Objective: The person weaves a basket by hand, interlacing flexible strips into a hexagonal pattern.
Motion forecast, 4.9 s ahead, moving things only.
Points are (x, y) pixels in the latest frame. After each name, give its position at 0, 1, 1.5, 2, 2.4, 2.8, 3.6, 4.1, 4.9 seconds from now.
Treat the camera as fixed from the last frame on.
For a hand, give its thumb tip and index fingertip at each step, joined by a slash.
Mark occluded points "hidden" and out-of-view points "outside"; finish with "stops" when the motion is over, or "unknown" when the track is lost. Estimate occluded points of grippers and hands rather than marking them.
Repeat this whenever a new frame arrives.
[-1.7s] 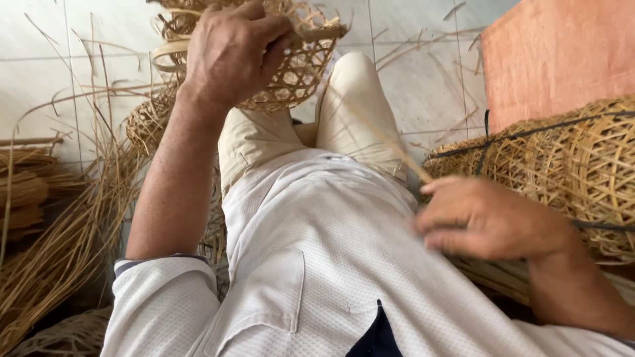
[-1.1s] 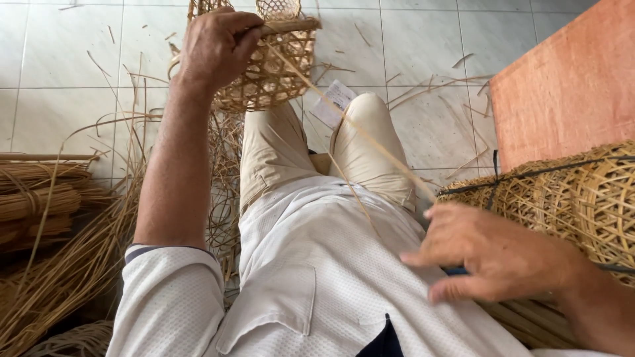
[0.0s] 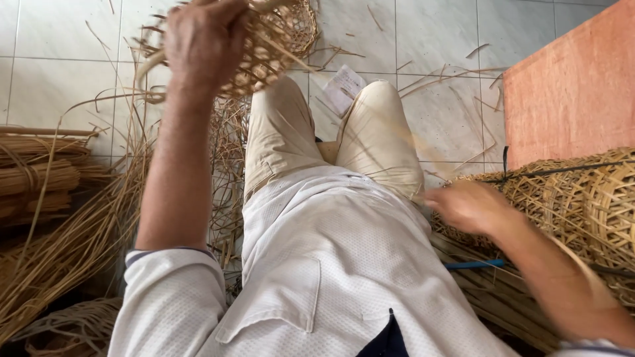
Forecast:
hexagonal-weave bamboo basket: (238, 45) (344, 151) (346, 158) (349, 153) (349, 146) (354, 155) (355, 155) (346, 156) (350, 159)
long thin bamboo strip: (382, 117) (386, 227) (398, 251) (399, 224) (427, 216) (426, 231) (431, 230) (427, 227) (452, 186)
left hand: (246, 11)/(245, 15) (348, 143)/(353, 133) (360, 155)/(366, 152) (351, 144)/(354, 140) (357, 138)/(355, 132) (375, 145)/(370, 142) (371, 151)/(364, 145) (370, 142)/(361, 145) (372, 149)/(355, 155)
right hand: (428, 204)/(434, 211) (368, 158)/(364, 133) (375, 158)/(377, 161) (386, 131)/(369, 129) (371, 165)/(372, 131) (387, 159)/(381, 137) (384, 153)/(375, 149) (385, 157)/(376, 138) (365, 148)/(370, 149)

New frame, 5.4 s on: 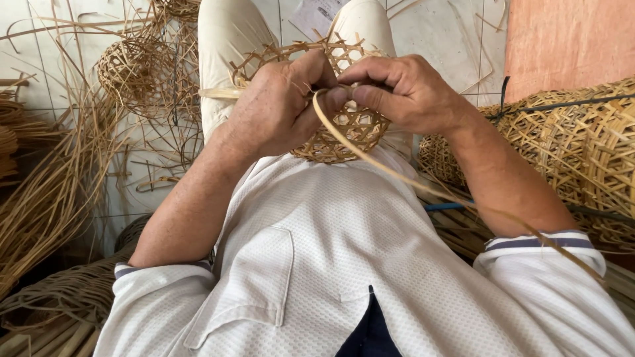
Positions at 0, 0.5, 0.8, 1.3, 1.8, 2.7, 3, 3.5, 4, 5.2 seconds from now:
hexagonal-weave bamboo basket: (332, 107) (333, 103) (335, 99) (342, 91) (363, 99) (366, 102) (357, 105) (364, 101) (377, 101) (387, 96)
long thin bamboo strip: (407, 180) (402, 184) (390, 206) (395, 206) (407, 186) (429, 183) (432, 171) (479, 175) (468, 204) (420, 262)
left hand: (343, 93)/(324, 90) (336, 83)/(319, 86) (342, 103)/(332, 101) (337, 94)/(332, 92) (362, 79)/(346, 81) (368, 69)/(349, 76) (360, 60)/(345, 73) (340, 120)/(334, 78) (382, 157)/(378, 102) (380, 141)/(357, 156)
right hand: (352, 94)/(337, 86) (360, 95)/(344, 95) (376, 92)/(359, 90) (381, 87)/(361, 93) (388, 82)/(394, 99) (383, 93)/(371, 75) (368, 94)/(366, 70) (409, 98)/(412, 85) (419, 129)/(421, 115) (405, 171)/(395, 155)

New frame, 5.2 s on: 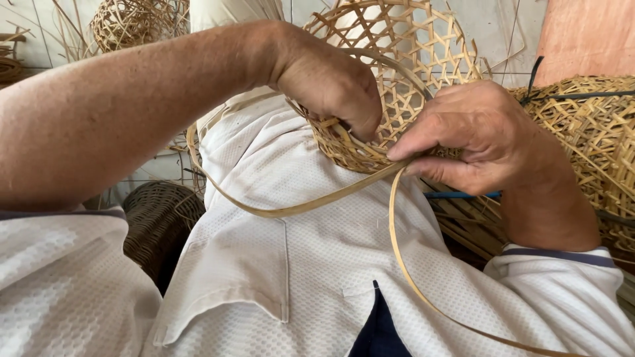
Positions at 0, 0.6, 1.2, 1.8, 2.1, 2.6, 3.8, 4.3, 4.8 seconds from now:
hexagonal-weave bamboo basket: (392, 84) (390, 86) (385, 87) (381, 84) (384, 89) (388, 85) (377, 88) stops
long thin bamboo strip: (409, 278) (407, 271) (455, 237) (476, 209) (468, 223) (472, 221) (458, 231) (461, 225) (464, 220)
left hand: (379, 136)/(353, 151) (338, 159)/(340, 161) (360, 163)/(347, 130) (363, 141)/(358, 83) (328, 111)/(340, 88) (349, 126)/(359, 110) (340, 128)/(330, 119) (371, 132)/(356, 118) (372, 156)/(347, 123)
right hand: (404, 174)/(393, 156) (403, 178)/(390, 164) (412, 141)/(401, 122) (425, 125)/(415, 106) (421, 139)/(411, 123) (424, 135)/(413, 119) (410, 136)/(398, 122) (413, 131)/(400, 116) (416, 127)/(405, 112)

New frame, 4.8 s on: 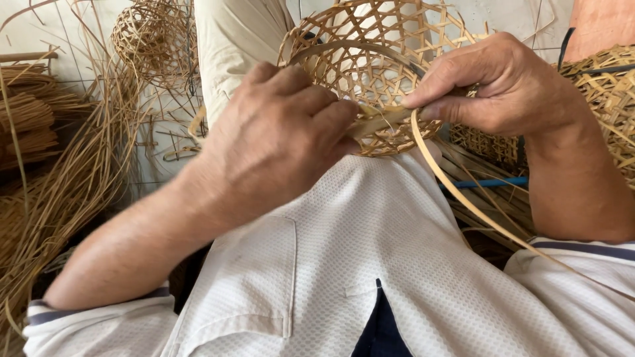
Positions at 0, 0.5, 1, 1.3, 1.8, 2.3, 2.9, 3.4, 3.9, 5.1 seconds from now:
hexagonal-weave bamboo basket: (377, 77) (371, 77) (372, 76) (371, 78) (370, 75) (373, 76) (370, 72) (372, 71) (388, 75) (408, 75)
long thin bamboo strip: (476, 211) (473, 200) (474, 198) (463, 200) (467, 194) (466, 195) (474, 183) (481, 169) (536, 112) (558, 107)
left hand: (369, 150)/(345, 117) (361, 120)/(362, 97) (360, 119)/(351, 107) (360, 122)/(347, 112) (357, 113)/(355, 91) (361, 117)/(359, 105) (355, 97)/(355, 80) (348, 82)/(361, 72) (376, 68)/(393, 60) (414, 39)/(426, 28)
right hand: (421, 116)/(408, 101) (421, 112)/(408, 93) (420, 109)/(407, 92) (416, 110)/(404, 94) (417, 105)/(405, 89) (416, 108)/(405, 90) (413, 92)/(402, 76) (423, 90)/(416, 72) (430, 88)/(430, 67) (439, 64)/(438, 46)

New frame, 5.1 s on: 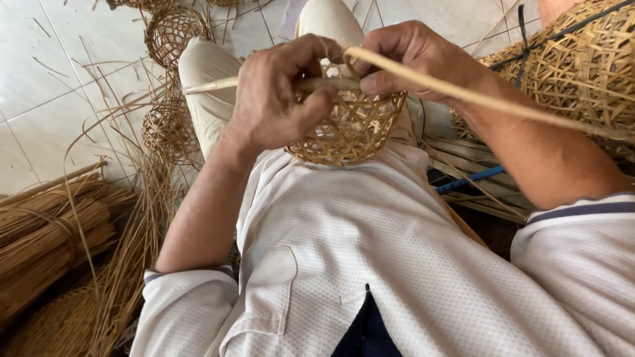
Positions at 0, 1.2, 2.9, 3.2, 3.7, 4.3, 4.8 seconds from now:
hexagonal-weave bamboo basket: (337, 107) (331, 120) (293, 146) (259, 154) (229, 152) (275, 128) (303, 125)
long thin bamboo strip: (466, 96) (434, 140) (200, 25) (214, 18) (303, 50) (196, 72) (230, 71)
left hand: (323, 84)/(336, 71) (322, 65)/(303, 86) (275, 105)/(276, 107) (232, 117)/(236, 123) (173, 116)/(181, 134) (268, 97)/(258, 108) (279, 96)/(277, 95)
right hand: (363, 90)/(357, 78) (366, 99)/(339, 57) unknown

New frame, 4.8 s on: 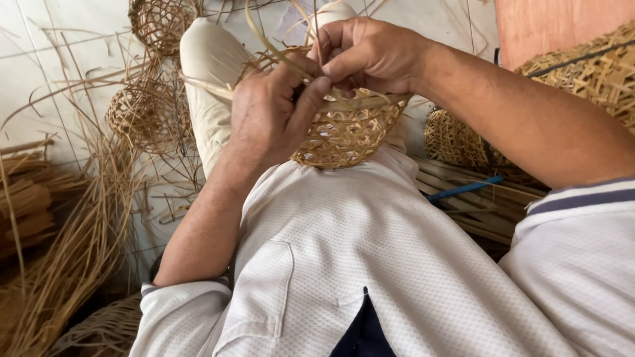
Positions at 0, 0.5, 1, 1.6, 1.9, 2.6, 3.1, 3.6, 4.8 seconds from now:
hexagonal-weave bamboo basket: (335, 114) (339, 118) (338, 120) (345, 121) (342, 118) (345, 121) (343, 121) (342, 118) (321, 119)
long thin bamboo strip: (273, 48) (287, 46) (285, 53) (288, 48) (279, 37) (282, 49) (283, 55) (278, 50) (296, 52)
left hand: (326, 79)/(319, 80) (322, 71)/(316, 74) (326, 78)/(318, 81) (328, 79)/(321, 81) (329, 79)/(318, 81) (332, 86)/(323, 89) (331, 87)/(323, 89) (321, 81)/(312, 85) (323, 63)/(310, 72)
right hand: (323, 77)/(320, 67) (313, 73)/(318, 82) (321, 103)/(317, 123) (317, 70)/(306, 66) (345, 18)/(318, 37) (331, 112)/(314, 106) (322, 108)/(318, 114) (346, 122)/(354, 114) (343, 154)/(352, 150)

